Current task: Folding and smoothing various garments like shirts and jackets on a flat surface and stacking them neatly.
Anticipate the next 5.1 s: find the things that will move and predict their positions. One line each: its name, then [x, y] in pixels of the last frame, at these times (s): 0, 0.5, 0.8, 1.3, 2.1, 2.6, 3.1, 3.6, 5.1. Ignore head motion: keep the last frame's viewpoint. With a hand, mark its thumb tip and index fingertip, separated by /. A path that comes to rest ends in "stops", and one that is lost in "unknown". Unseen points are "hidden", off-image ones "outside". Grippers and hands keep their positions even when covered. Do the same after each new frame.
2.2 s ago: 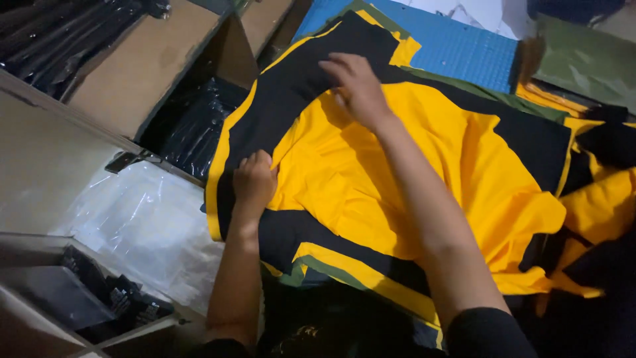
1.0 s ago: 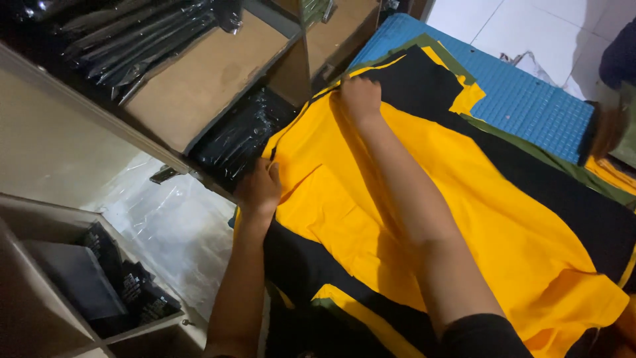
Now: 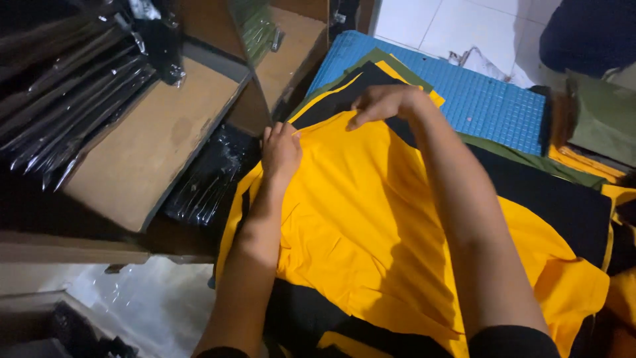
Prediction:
yellow T-shirt: [397, 229] [395, 222] [390, 220] [393, 218] [408, 230] [418, 233] [402, 226] [423, 243] [416, 284]
left hand: [299, 135]/[295, 138] [296, 131]/[290, 130] [292, 127]/[289, 127] [293, 128]/[285, 130] [293, 131]/[286, 133] [295, 135]/[286, 139] [293, 133]/[282, 130] [357, 295]/[345, 255] [262, 300]/[237, 300]
right hand: [345, 129]/[354, 125] [382, 81]/[397, 74] [391, 77]/[394, 81] [398, 74]/[405, 72] [522, 218]/[528, 219] [554, 221]/[554, 212] [590, 196]/[602, 194] [520, 309]/[540, 295] outside

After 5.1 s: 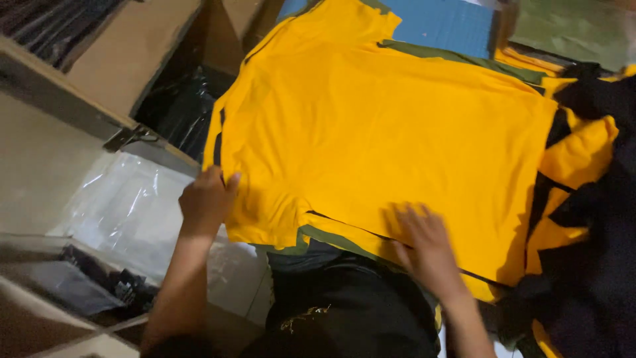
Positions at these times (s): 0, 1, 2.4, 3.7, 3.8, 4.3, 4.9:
yellow T-shirt: [373, 149] [375, 136] [393, 129] [386, 139] stops
black T-shirt: [601, 229] [601, 229] [601, 229] [601, 229] [601, 229] [601, 229] [634, 252]
left hand: [244, 177]/[224, 183] [308, 137]/[293, 112] [418, 52]/[413, 37] [286, 136]/[275, 109] [305, 144]/[301, 113] [501, 243]/[517, 208] [490, 194]/[499, 194]
right hand: [395, 244]/[394, 211] [317, 166]/[318, 137] [525, 66]/[539, 47] [471, 210]/[487, 188] [471, 235]/[481, 211] [591, 300]/outside [534, 242]/[541, 245]

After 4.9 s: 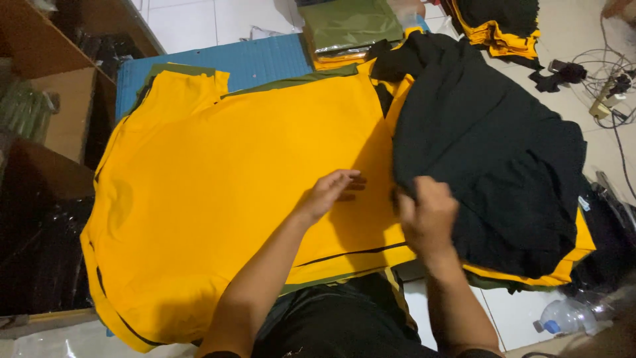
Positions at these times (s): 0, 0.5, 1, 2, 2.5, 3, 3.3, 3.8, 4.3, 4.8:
black T-shirt: [482, 154] [464, 137] [418, 121] [262, 157] [270, 187] [272, 204] [287, 202] stops
left hand: [351, 178]/[362, 172] [339, 194]/[334, 165] [261, 142]/[258, 133] [206, 217]/[195, 205] [97, 260]/[99, 257] [123, 215]/[111, 208] [151, 196]/[138, 193] [126, 190]/[105, 190] [120, 208]/[110, 211] [124, 211]/[101, 218]
right hand: [404, 194]/[409, 194] [396, 185]/[386, 154] [423, 170]/[429, 143] [381, 195]/[370, 184] [400, 211]/[391, 203] [285, 167]/[293, 151] [183, 155]/[201, 139] [170, 136]/[163, 113] [202, 130]/[190, 121] [172, 120]/[165, 100]

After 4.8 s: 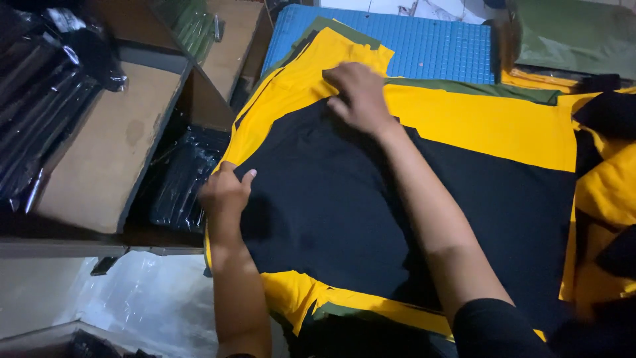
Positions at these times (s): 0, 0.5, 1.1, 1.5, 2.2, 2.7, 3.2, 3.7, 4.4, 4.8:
black T-shirt: [388, 214] [381, 203] [383, 199] [379, 198] [368, 186] [371, 189] [367, 192] [372, 188] [376, 175] [378, 178]
left hand: [253, 174]/[230, 171] [228, 191]/[224, 201] [248, 132]/[235, 121] [263, 96]/[258, 96] [260, 97]/[253, 99] [257, 90]/[253, 94] [263, 97]/[256, 102] [263, 98]/[255, 102] [262, 96]/[255, 102] [332, 148]/[321, 147]
right hand: [330, 98]/[333, 74] [279, 81]/[282, 70] [272, 106]/[271, 89] [316, 79]/[323, 70] [328, 51]/[334, 58] [338, 41]/[327, 32] [351, 80]/[362, 64] [482, 145]/[492, 148] [514, 102]/[539, 110] [475, 160]/[492, 151]

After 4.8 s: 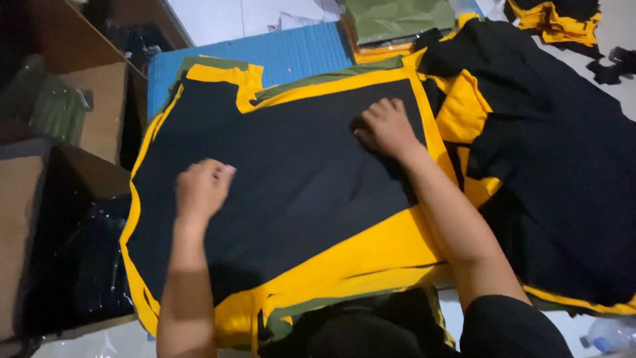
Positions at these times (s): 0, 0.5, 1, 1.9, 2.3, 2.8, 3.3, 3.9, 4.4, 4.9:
black T-shirt: [283, 179] [292, 191] [293, 193] [290, 190] [291, 188] [292, 195] [292, 195] stops
left hand: [229, 170]/[220, 172] [282, 285]/[263, 269] [243, 286]/[239, 277] [179, 302]/[159, 314] [179, 309]/[167, 321] [154, 324]/[143, 314] [204, 325]/[188, 317] [176, 343]/[167, 323] [170, 315]/[165, 320] [166, 312]/[168, 320]
right hand: [360, 132]/[367, 120] [402, 220]/[413, 208] [440, 248]/[440, 223] [438, 231]/[451, 229] [446, 234]/[446, 223] [467, 227]/[467, 212] [449, 250]/[445, 237] [457, 252]/[449, 243] [305, 283]/[299, 250] [246, 335]/[226, 334]

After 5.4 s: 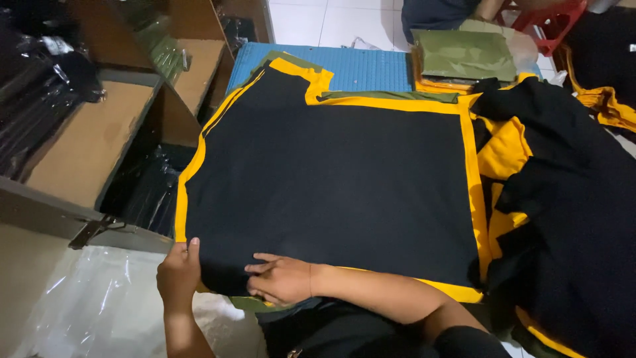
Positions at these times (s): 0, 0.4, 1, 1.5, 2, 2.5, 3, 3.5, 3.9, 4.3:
second black T-shirt: [576, 219] [576, 219] [576, 219] [576, 219] [576, 219] [576, 219] [620, 227] [630, 231] [630, 236] [598, 224]
left hand: [198, 241]/[192, 249] [238, 199]/[227, 180] [260, 131]/[250, 119] [304, 115]/[296, 100] [381, 155]/[383, 134] [479, 200]/[483, 180] [552, 228]/[565, 213] [545, 214]/[552, 198] [527, 220]/[537, 204] [487, 197]/[504, 182]
right hand: [258, 294]/[255, 291] [251, 214]/[242, 195] [267, 127]/[270, 110] [311, 133]/[315, 111] [430, 142]/[447, 128] [556, 231]/[596, 223] outside [622, 244]/outside outside [517, 223]/[508, 228]

